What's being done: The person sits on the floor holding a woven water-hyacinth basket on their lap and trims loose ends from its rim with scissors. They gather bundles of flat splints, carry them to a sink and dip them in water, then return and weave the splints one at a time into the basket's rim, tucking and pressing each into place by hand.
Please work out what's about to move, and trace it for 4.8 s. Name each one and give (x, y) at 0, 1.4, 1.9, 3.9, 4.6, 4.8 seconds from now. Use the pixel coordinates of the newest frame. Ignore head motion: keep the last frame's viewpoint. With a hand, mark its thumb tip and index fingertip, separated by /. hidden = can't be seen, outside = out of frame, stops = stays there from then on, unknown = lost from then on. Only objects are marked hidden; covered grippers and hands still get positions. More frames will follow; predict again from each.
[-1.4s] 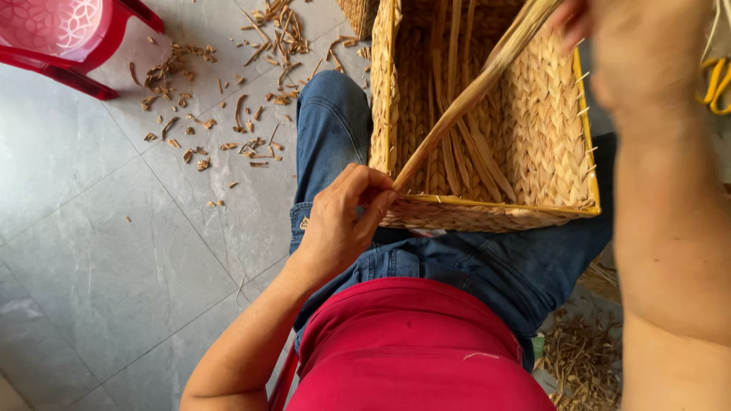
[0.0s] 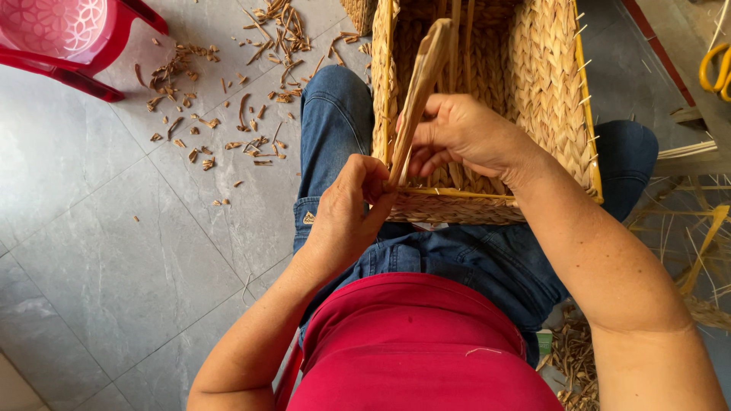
flat water-hyacinth splint: (423, 80) (431, 99) (446, 303) (465, 44) (443, 94) (442, 95)
left hand: (390, 193)/(380, 178) (393, 185)/(389, 180) (395, 183)/(385, 177) (402, 179)/(401, 180) (407, 194)/(397, 183) (405, 195)/(396, 182)
right hand: (410, 129)/(400, 130) (404, 214)/(404, 203) (518, 358)/(522, 350) outside/(503, 6) (451, 55)/(445, 64) (446, 57)/(439, 68)

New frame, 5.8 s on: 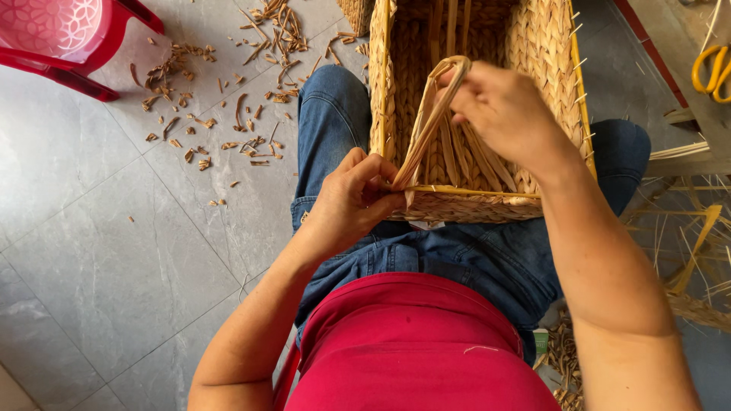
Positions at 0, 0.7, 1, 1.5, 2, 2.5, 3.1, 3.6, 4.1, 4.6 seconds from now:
flat water-hyacinth splint: (434, 108) (430, 251) (436, 296) (517, 279) (542, 138) (415, 56) (451, 71) (438, 107) (424, 120) (422, 136)
left hand: (407, 199)/(396, 183) (399, 179)/(392, 180) (401, 177)/(397, 179) (404, 185)/(402, 173) (403, 195)/(412, 179) (408, 180)/(410, 176) (405, 185)/(413, 181) (414, 194)/(400, 184) (415, 198)/(399, 184) (409, 194)/(402, 183)
right hand: (445, 94)/(440, 92) (474, 334)/(478, 330) (453, 280)/(443, 269) (556, 315)/(530, 288) (585, 160)/(539, 150) unknown

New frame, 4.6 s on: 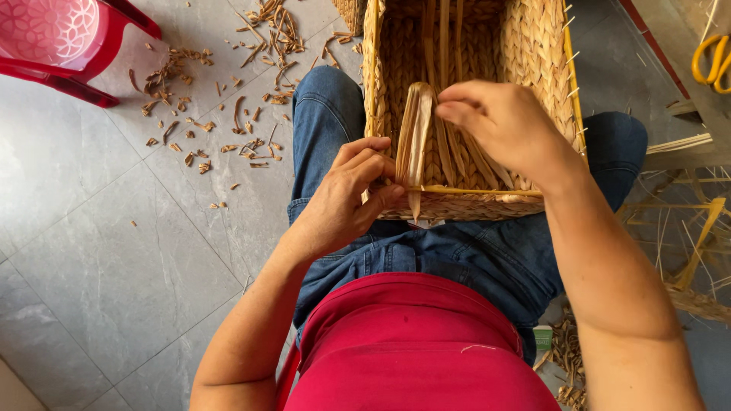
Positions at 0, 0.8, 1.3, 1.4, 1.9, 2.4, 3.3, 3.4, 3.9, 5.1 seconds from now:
flat water-hyacinth splint: (415, 135) (457, 303) (520, 292) (519, 290) (550, 204) (437, 66) (443, 119) (440, 119) (427, 141) (571, 235)
left hand: (402, 194)/(396, 182) (404, 175)/(399, 172) (409, 186)/(414, 178) (406, 193)/(413, 178) (412, 194)/(419, 180) (424, 193)/(414, 182) (420, 196)/(403, 186) (419, 196)/(402, 185) (411, 201)/(404, 182) (413, 190)/(413, 179)
right hand: (441, 112)/(447, 103) (470, 263)/(465, 250) (474, 277)/(469, 255) (475, 282)/(469, 260) (492, 224)/(461, 204) outside (472, 65)/(449, 80) (465, 70)/(447, 85) (461, 118)/(464, 108) (501, 234)/(489, 226)

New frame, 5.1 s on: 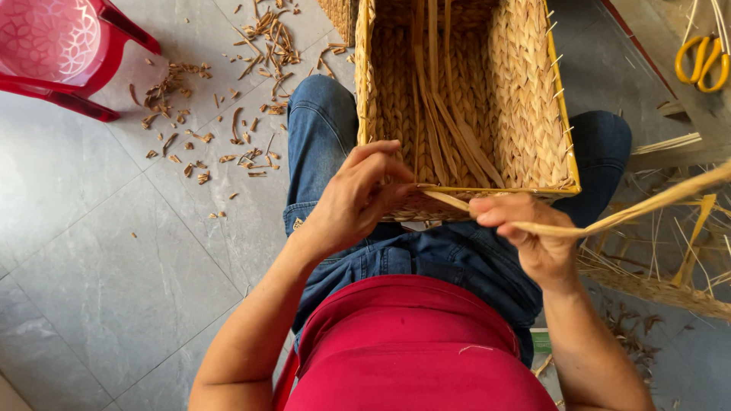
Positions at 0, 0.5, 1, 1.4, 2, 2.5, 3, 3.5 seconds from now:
flat water-hyacinth splint: (560, 231) (505, 304) (459, 67) (459, 99) (437, 117) (444, 147) (438, 264) (520, 310)
left hand: (405, 192)/(405, 181) (401, 198)/(422, 175) (418, 194)/(414, 181) (420, 192)/(415, 183) (416, 190)/(407, 174) (420, 184)/(416, 180) (422, 180)/(412, 178) (423, 177)/(408, 172)
right hand: (493, 232)/(481, 224) (462, 272)/(458, 263) outside (484, 39)/(465, 49) (452, 79)/(433, 93) (456, 147)/(466, 130) (484, 320)/(482, 322) (453, 254)/(440, 243)

